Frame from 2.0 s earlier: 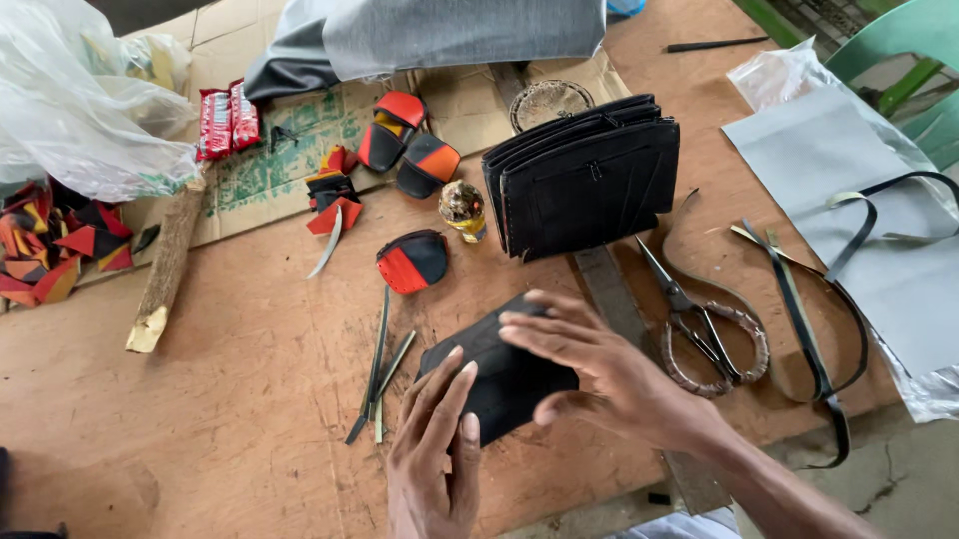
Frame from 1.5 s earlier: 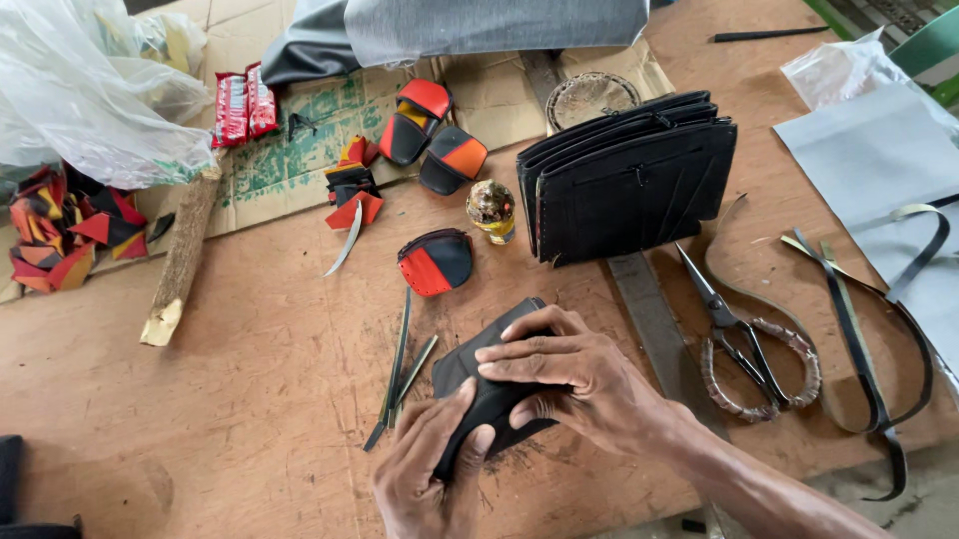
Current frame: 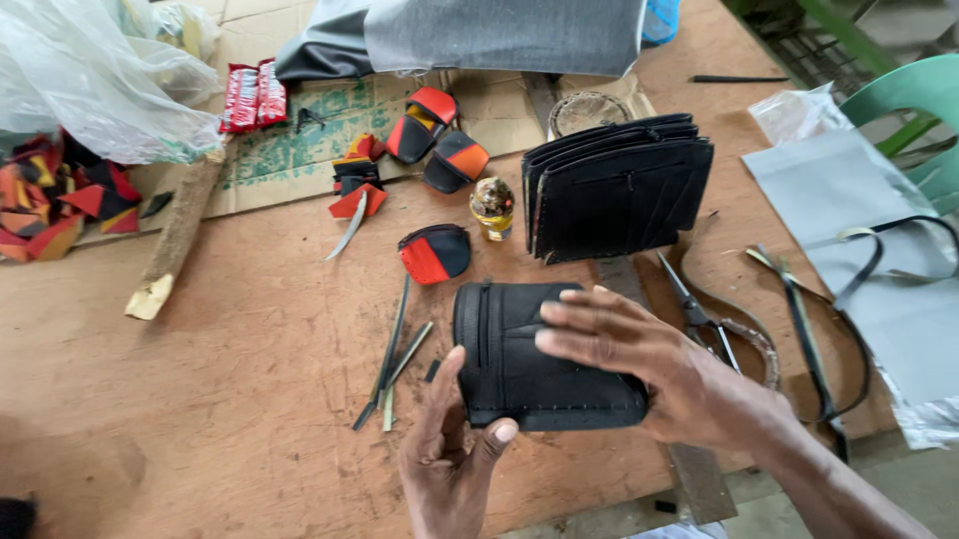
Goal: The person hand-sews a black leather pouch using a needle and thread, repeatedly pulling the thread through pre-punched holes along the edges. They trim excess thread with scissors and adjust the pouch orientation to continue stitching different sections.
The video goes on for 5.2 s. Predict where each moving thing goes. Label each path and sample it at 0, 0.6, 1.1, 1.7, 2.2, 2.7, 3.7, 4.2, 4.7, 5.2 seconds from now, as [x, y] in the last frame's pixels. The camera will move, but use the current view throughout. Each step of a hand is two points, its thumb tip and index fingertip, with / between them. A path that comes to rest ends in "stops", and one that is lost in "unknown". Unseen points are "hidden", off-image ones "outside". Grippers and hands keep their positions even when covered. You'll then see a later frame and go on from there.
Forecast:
black leather pouch: [542, 359] [551, 365] [555, 356] [572, 352] [572, 358] [562, 356] [584, 349] [573, 319] [554, 352] [568, 360]
left hand: [516, 425]/[456, 355] [568, 422]/[540, 370] [537, 401]/[516, 358] [603, 396]/[567, 323] [586, 381]/[562, 329] [551, 362]/[532, 334] [493, 336]/[529, 334] [533, 387]/[527, 348] [540, 433]/[509, 360] [550, 394]/[499, 327]
right hand: [605, 434]/[549, 336] [586, 429]/[563, 363] [598, 423]/[573, 338] [615, 408]/[581, 316] [599, 358]/[582, 332] [575, 363]/[563, 323] [614, 355]/[623, 242] [665, 338]/[650, 234] [609, 386]/[591, 280] [607, 399]/[575, 314]

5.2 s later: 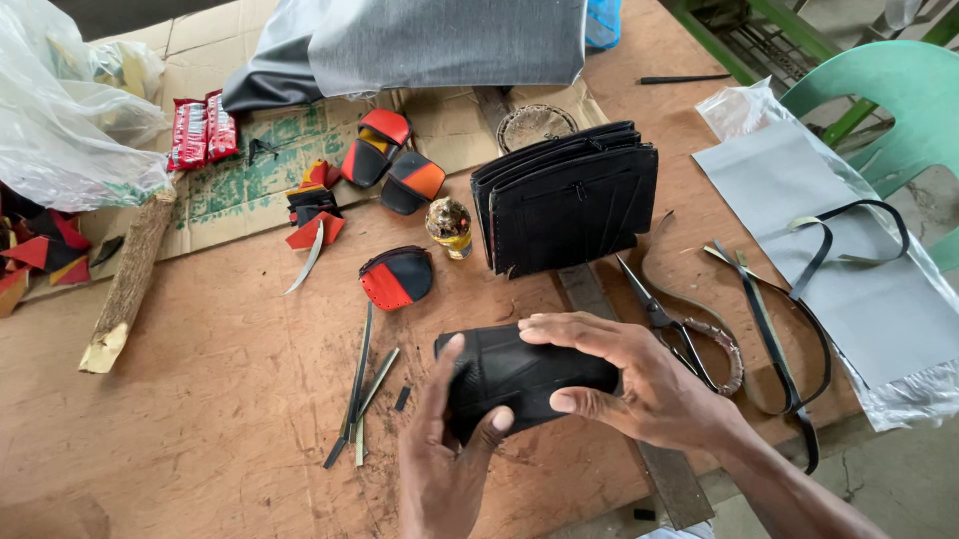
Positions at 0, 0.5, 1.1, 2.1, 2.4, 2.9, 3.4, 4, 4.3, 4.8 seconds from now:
black leather pouch: [521, 377] [524, 386] [518, 382] [556, 364] [556, 361] [564, 393] [578, 430] [590, 436] [580, 432] [588, 433]
left hand: [507, 413]/[456, 348] [514, 401]/[502, 381] [506, 392]/[464, 348] [542, 416]/[510, 341] [550, 385]/[535, 349] [534, 404]/[518, 358] [527, 414]/[489, 360] [537, 398]/[509, 363] [538, 397]/[505, 360] [538, 408]/[490, 361]
right hand: [554, 417]/[525, 331] [542, 403]/[534, 371] [558, 385]/[584, 295] [567, 434]/[536, 335] [561, 398]/[542, 350] [573, 370]/[551, 328] [652, 426]/[624, 406] [648, 425]/[635, 425] [622, 413]/[600, 414] [615, 369]/[626, 319]

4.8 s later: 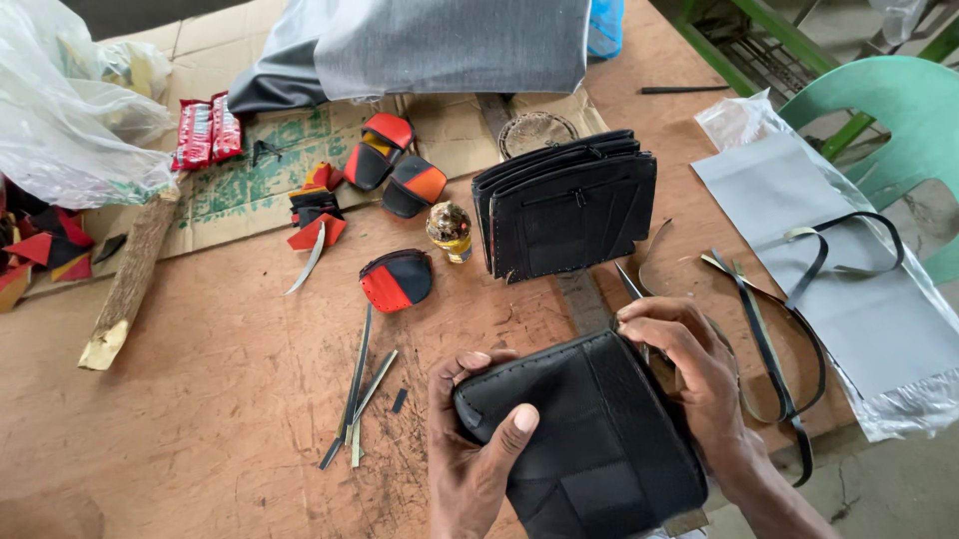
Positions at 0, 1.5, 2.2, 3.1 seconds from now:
black leather pouch: [584, 437] [604, 451] [554, 445] [497, 442]
left hand: [535, 411]/[489, 363] [552, 456]/[542, 355] [476, 454]/[457, 365] [469, 425]/[470, 402]
right hand: [613, 375]/[624, 325] [610, 383]/[584, 396] [599, 329]/[569, 356] [506, 431]/[495, 391]

